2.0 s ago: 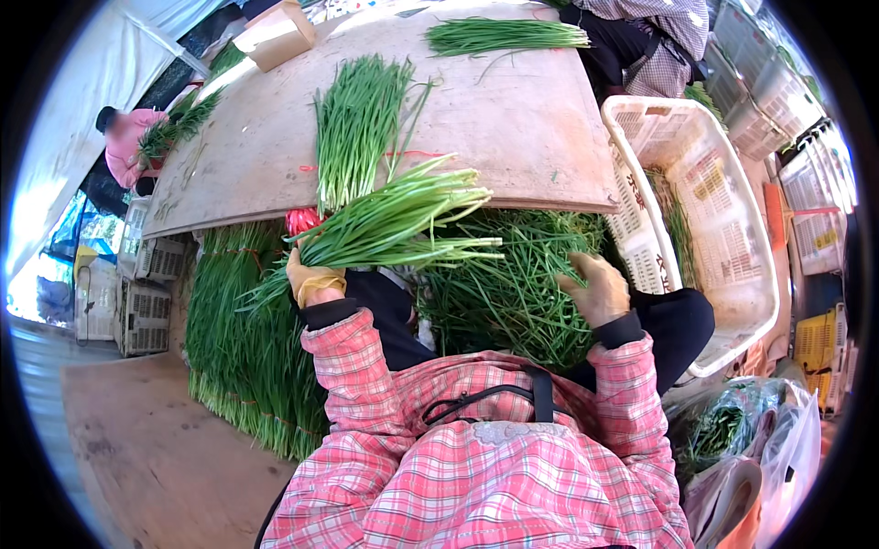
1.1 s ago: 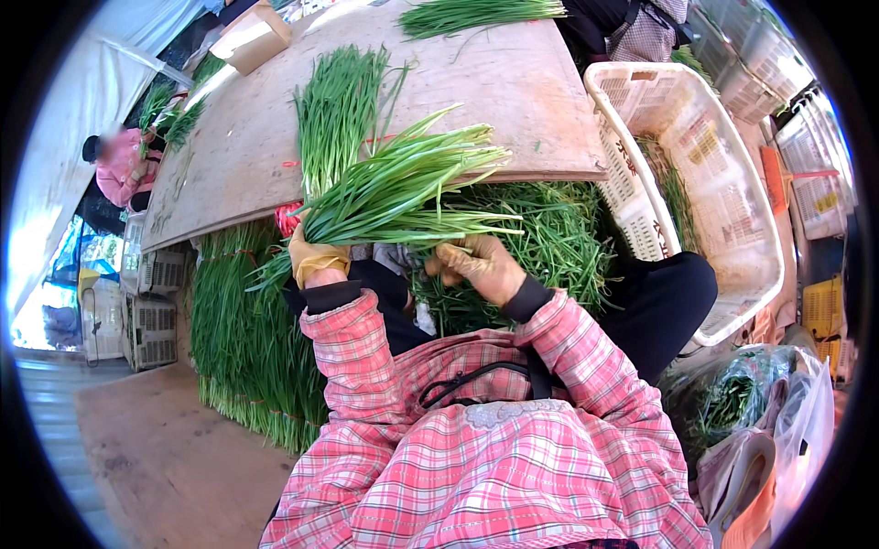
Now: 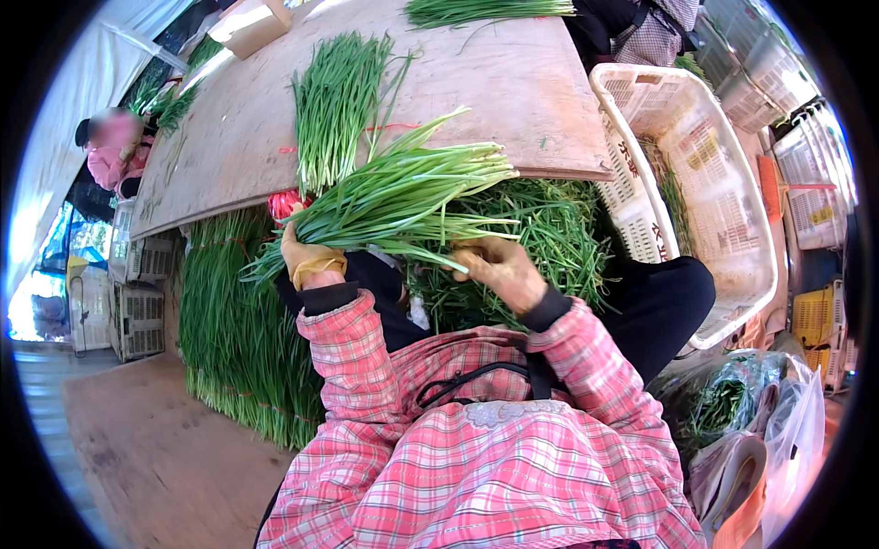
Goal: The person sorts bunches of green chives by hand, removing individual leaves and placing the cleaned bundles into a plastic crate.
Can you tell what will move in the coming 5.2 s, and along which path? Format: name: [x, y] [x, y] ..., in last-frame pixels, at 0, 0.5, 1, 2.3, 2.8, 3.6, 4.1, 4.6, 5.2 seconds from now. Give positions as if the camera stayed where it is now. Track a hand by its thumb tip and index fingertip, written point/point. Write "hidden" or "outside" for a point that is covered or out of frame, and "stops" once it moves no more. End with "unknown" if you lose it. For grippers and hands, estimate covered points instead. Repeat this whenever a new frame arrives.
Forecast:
small bunch of green chives: [385, 205] [379, 219] [377, 207] [366, 166] [493, 175] [484, 201] [479, 200] [482, 194] [482, 189]
left hand: [291, 215]/[300, 203] [284, 222]/[292, 206] [285, 223]/[294, 205] [377, 116]/[391, 121] [464, 254]/[483, 254] [478, 299]/[495, 293] [484, 281]/[501, 292] [503, 275]/[516, 270] [499, 286]/[513, 266]
right hand: [459, 255]/[451, 253] [494, 253]/[490, 228] [516, 247]/[510, 255] [405, 289]/[407, 235] [469, 226]/[468, 221] [470, 272]/[466, 259] [473, 261]/[483, 269] [497, 308]/[506, 302] [520, 288]/[521, 277]

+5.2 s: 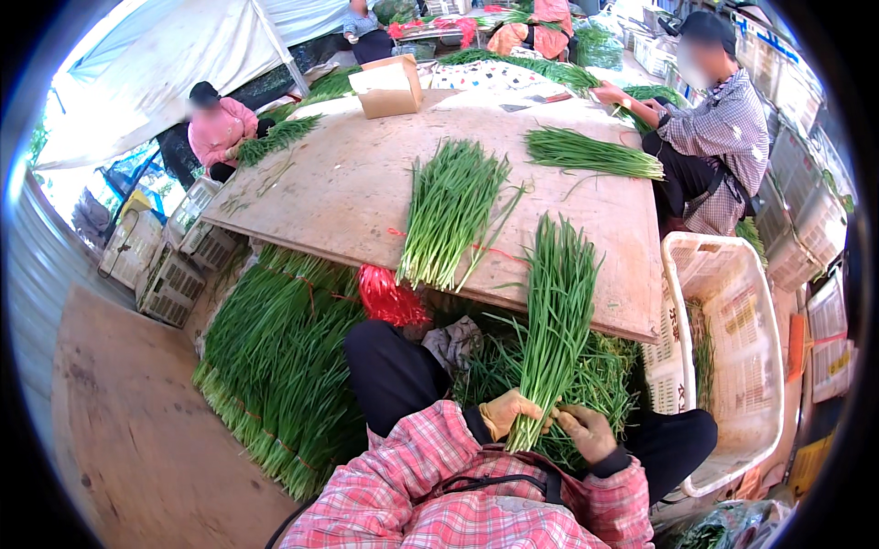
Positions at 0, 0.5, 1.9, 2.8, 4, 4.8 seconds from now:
small bunch of green chives: [554, 329] [579, 363] [554, 351] [551, 348] [518, 390] [512, 377]
left hand: [542, 413]/[557, 400] [539, 459]/[553, 456] [521, 421]/[528, 412] [500, 417]/[504, 376] [467, 358]/[515, 348] [451, 340]/[490, 333]
right hand: [558, 419]/[560, 410] [560, 414]/[533, 386] [589, 362]/[591, 360] [583, 387]/[583, 383] [549, 396]/[538, 364] [574, 378]/[567, 348]

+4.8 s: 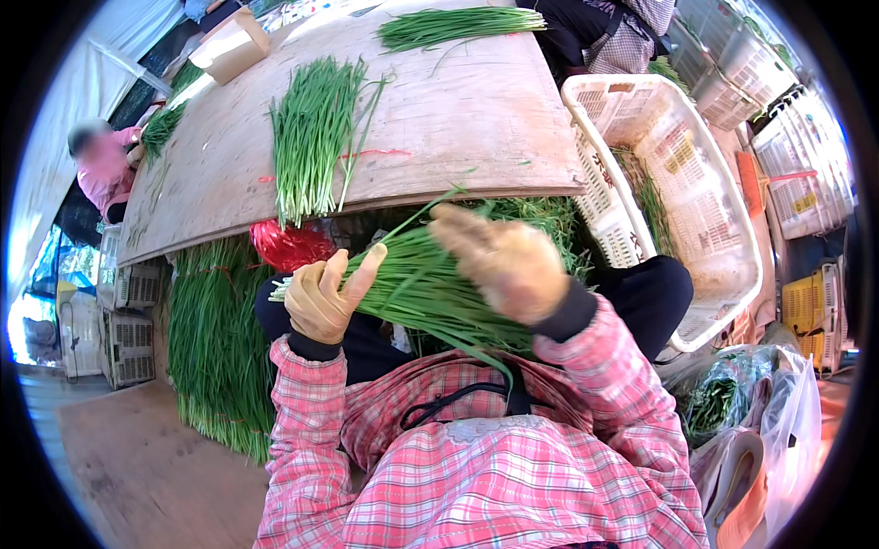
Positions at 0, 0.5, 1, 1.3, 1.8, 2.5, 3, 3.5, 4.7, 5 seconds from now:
small bunch of green chives: [419, 281] [433, 270] [441, 282] [454, 285] [450, 283] [454, 217] [438, 207] [444, 214] [318, 136] [322, 134]
left hand: [339, 266]/[372, 243] [322, 256]/[358, 238] [347, 259]/[390, 243] [358, 260]/[400, 245] [353, 257]/[394, 243] [420, 290]/[422, 265] [427, 300]/[436, 278] [433, 309]/[445, 287] [328, 159]/[333, 164] [322, 167]/[319, 161]
right hand: [487, 260]/[461, 229] [569, 271]/[558, 278] [493, 248]/[497, 240] [559, 232]/[557, 232] [529, 230]/[526, 210] [618, 246]/[618, 241] [589, 285]/[592, 271] [540, 227]/[550, 196] [530, 298]/[525, 295] [523, 300]/[517, 297]

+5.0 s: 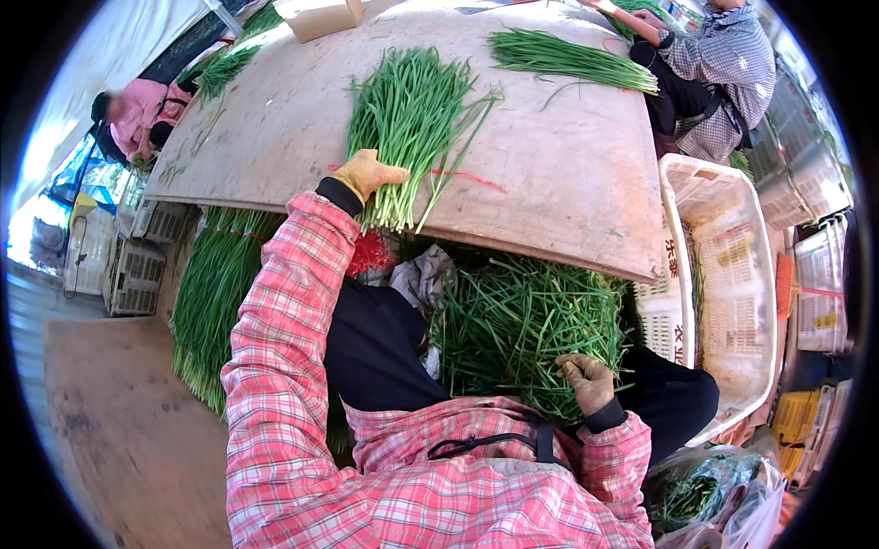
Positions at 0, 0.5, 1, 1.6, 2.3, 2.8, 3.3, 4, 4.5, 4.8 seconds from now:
left hand: [400, 173]/[397, 164] [393, 161]/[406, 156] [365, 167]/[364, 132] [577, 305]/[595, 291] [600, 323]/[617, 307] [706, 316]/[688, 323] [705, 325]/[691, 327] [701, 321]/[683, 321] [702, 317]/[674, 320] [695, 305]/[669, 303]
right hand: [566, 365]/[560, 361] [521, 396]/[518, 373] [695, 373]/[696, 370] [634, 365]/[659, 351] [644, 368]/[664, 348] [679, 345]/[675, 345] [659, 358]/[652, 364] [658, 352]/[650, 360] [672, 342]/[653, 350] [684, 335]/[663, 340]

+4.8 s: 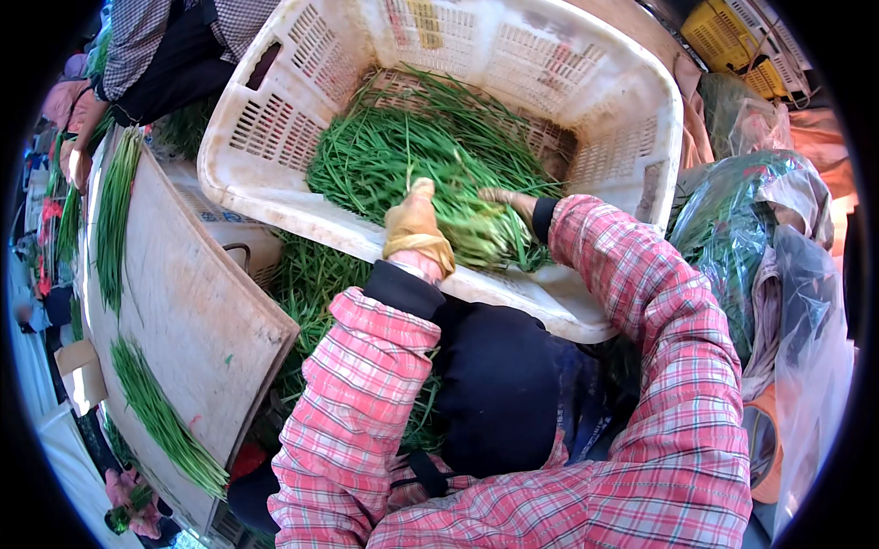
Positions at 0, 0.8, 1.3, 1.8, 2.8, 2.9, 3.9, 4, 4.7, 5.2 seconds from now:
large armful of untrimmed chives: [423, 176] [418, 167] [426, 145] [180, 349] [195, 354] [193, 357] [194, 380] [189, 389] [184, 392] [172, 423]
thick handful of long chives: hidden hidden hidden hidden hidden hidden hidden hidden [240, 333] [226, 371]
left hand: [422, 174]/[414, 194] [432, 163]/[433, 203] [468, 172]/[460, 168] [241, 457]/[241, 410] [215, 456]/[233, 433] [210, 450]/[231, 423] [225, 441]/[225, 421] [216, 447]/[203, 427] [252, 421]/[184, 421] [257, 412]/[181, 413]
right hand: [478, 185]/[468, 213] [464, 206]/[451, 211] [485, 199]/[477, 200] [268, 442]/[256, 382] [294, 320]/[304, 289] [291, 302]/[306, 292] [270, 407]/[259, 353] [257, 413]/[259, 339] [270, 398]/[280, 305] [267, 419]/[265, 406]

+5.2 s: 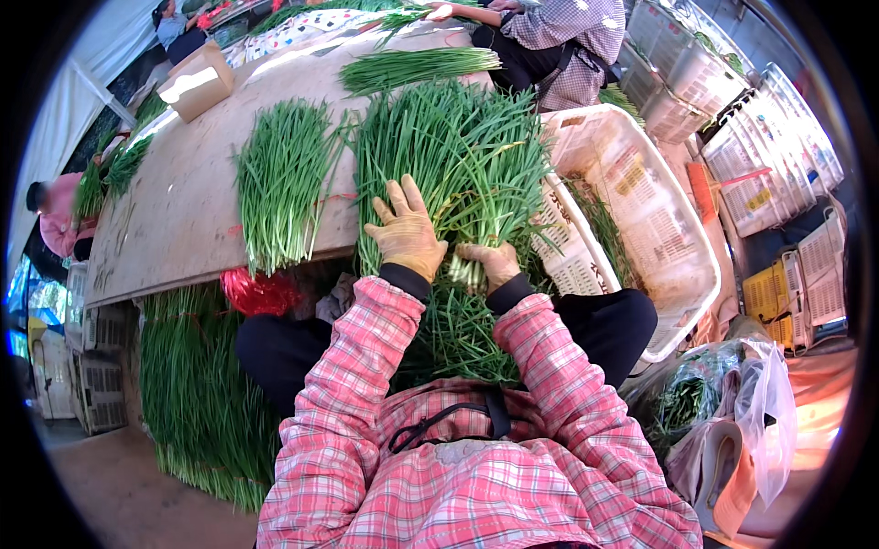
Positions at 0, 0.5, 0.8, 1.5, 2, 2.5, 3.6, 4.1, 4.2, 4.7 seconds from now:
thick handful of long chives: [494, 199] [660, 176] [705, 163] [496, 269] [455, 193] [533, 95] [247, 277] [274, 314] [271, 321] [272, 323]
left hand: [439, 243]/[402, 178] [433, 234]/[396, 172] [436, 234]/[399, 166] [474, 262]/[508, 255] [478, 186]/[486, 148] [561, 91]/[569, 69] [103, 234]/[114, 234] [147, 251]/[155, 247] [148, 262]/[155, 256] [157, 280]/[161, 276]
right hand: [464, 248]/[465, 243] [681, 246]/[655, 236] [703, 261]/[682, 232] [523, 412]/[516, 358] [502, 364]/[516, 278] [514, 184]/[558, 62] [462, 339]/[479, 337] [405, 329]/[407, 295] [439, 318]/[447, 310] [516, 326]/[504, 301]

